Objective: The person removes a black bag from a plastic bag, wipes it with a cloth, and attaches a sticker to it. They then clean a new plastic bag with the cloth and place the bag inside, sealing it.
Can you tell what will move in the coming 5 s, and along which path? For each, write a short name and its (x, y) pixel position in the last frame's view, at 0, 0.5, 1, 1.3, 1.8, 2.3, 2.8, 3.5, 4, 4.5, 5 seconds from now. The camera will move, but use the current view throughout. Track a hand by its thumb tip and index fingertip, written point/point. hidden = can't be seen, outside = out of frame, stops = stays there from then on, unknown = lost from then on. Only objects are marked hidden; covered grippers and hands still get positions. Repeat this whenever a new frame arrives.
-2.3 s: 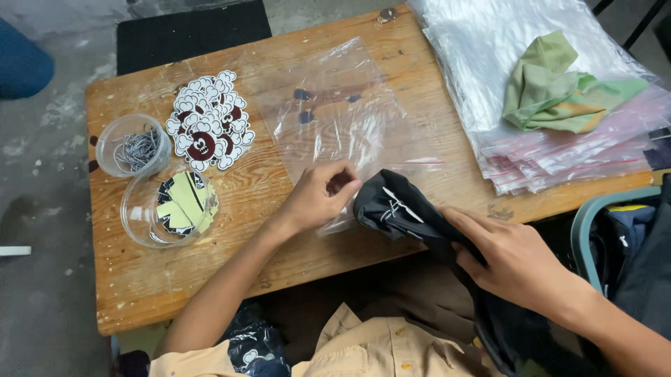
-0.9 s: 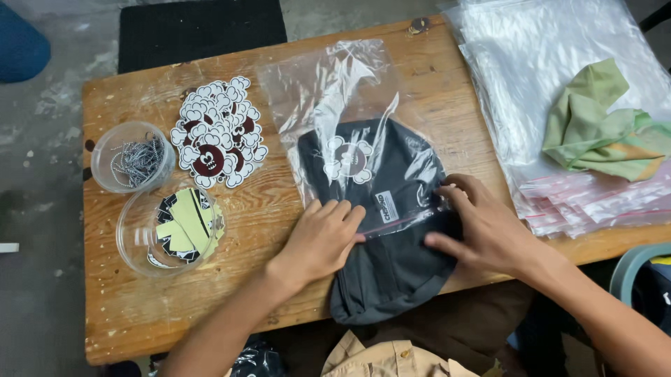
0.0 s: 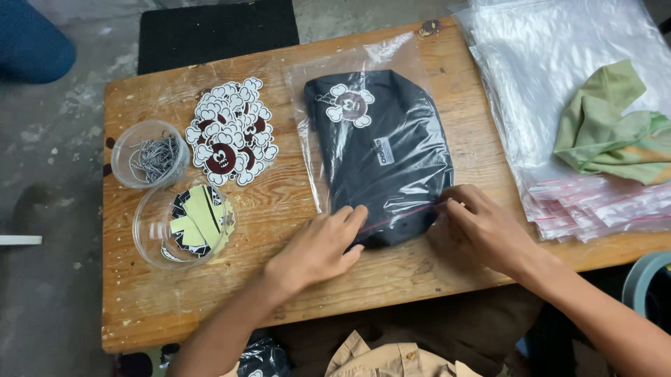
black fabric bag with skull tag: (380, 157) (381, 140) (387, 142) stops
clear plastic zip bag: (372, 141) (379, 140) (375, 149) (375, 149) (375, 149) (375, 149) (375, 149) (387, 150) stops
black rectangular logo sticker: hidden hidden hidden hidden hidden hidden (271, 218) (432, 270) (376, 150) (379, 155) (379, 155)
left hand: (356, 252)/(362, 215) (356, 231)/(346, 195) (315, 248)/(300, 232) (133, 251)/(147, 247) (102, 258)/(139, 240) (103, 249)/(121, 241) (251, 227)/(255, 230) (379, 224)/(373, 224) (384, 231)/(383, 222) (387, 235)/(379, 220) (383, 239)/(379, 224)
right hand: (446, 217)/(445, 214) (466, 215)/(462, 214) (389, 218)/(391, 203) (221, 232)/(216, 217) (224, 215)/(205, 209) (191, 224)/(189, 208) (305, 226)/(281, 207) (477, 319)/(462, 274) (373, 244)/(384, 172) (480, 220)/(492, 217) (485, 215)/(498, 222)

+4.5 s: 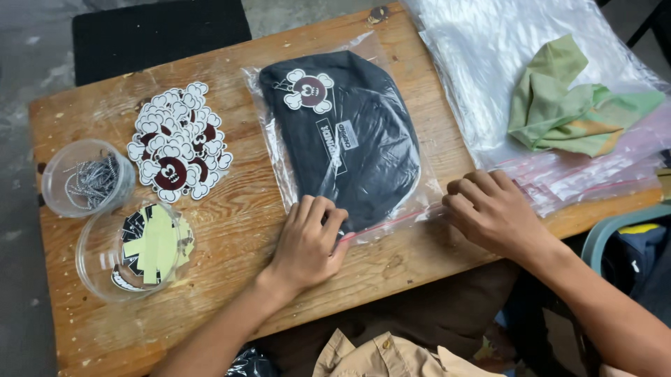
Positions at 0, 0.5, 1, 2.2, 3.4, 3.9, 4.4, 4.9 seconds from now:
left hand: (352, 234)/(342, 219) (350, 238)/(343, 223) (361, 241)/(360, 219) (360, 241)/(354, 223) stops
right hand: (442, 207)/(453, 203) (445, 202)/(459, 208) (441, 212)/(455, 216) (431, 220)/(440, 226) (412, 224)/(423, 225) (407, 229)/(418, 228) (400, 232)/(410, 231) (392, 234)/(402, 232)

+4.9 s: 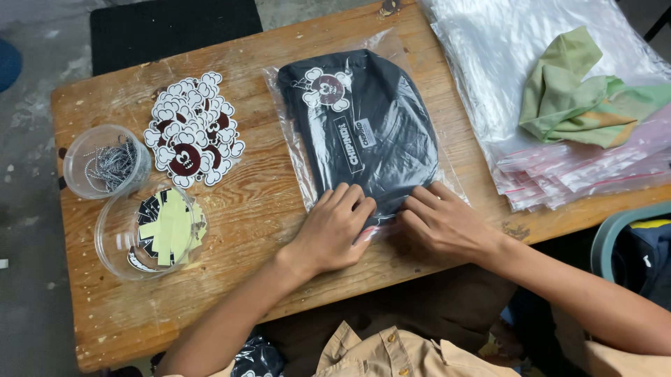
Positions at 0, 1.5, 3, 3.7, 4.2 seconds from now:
left hand: (372, 231)/(367, 216) (365, 235)/(365, 213) (358, 238)/(362, 211) (356, 240)/(366, 211) (353, 247)/(367, 209)
right hand: (403, 223)/(413, 221) (387, 229)/(399, 225) (373, 234)/(385, 228) (371, 235)/(386, 227) (368, 237)/(383, 232)

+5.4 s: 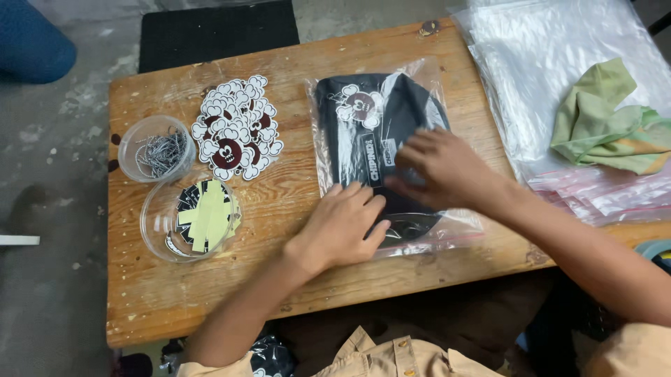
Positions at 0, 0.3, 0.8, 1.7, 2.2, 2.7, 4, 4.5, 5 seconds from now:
black fabric bag with skull tag: (385, 155) (387, 153) (442, 177) (401, 198) (397, 201) (393, 197) (403, 204) (408, 206) (412, 204)
clear plastic zip bag: (388, 160) (391, 159) (433, 181) (400, 200) (395, 207) (391, 205) (402, 207) (408, 208) (412, 206)
black rectangular logo sticker: (371, 159) (369, 161) (421, 164) hidden hidden hidden hidden hidden hidden
left hand: (386, 226)/(383, 210) (395, 244)/(411, 220) (415, 218)/(424, 182) (369, 182)/(370, 163) (403, 208)/(405, 153) (399, 210)/(400, 156) (400, 211)/(399, 178) (411, 256)/(416, 220) (412, 255)/(418, 222)
right hand: (390, 182)/(403, 167) (375, 86)/(372, 54) (509, 136)/(539, 132) (401, 232)/(410, 159) (388, 253)/(407, 164) (385, 258)/(403, 169) (406, 222)/(415, 192) (332, 154)/(336, 153) (341, 158)/(345, 158)

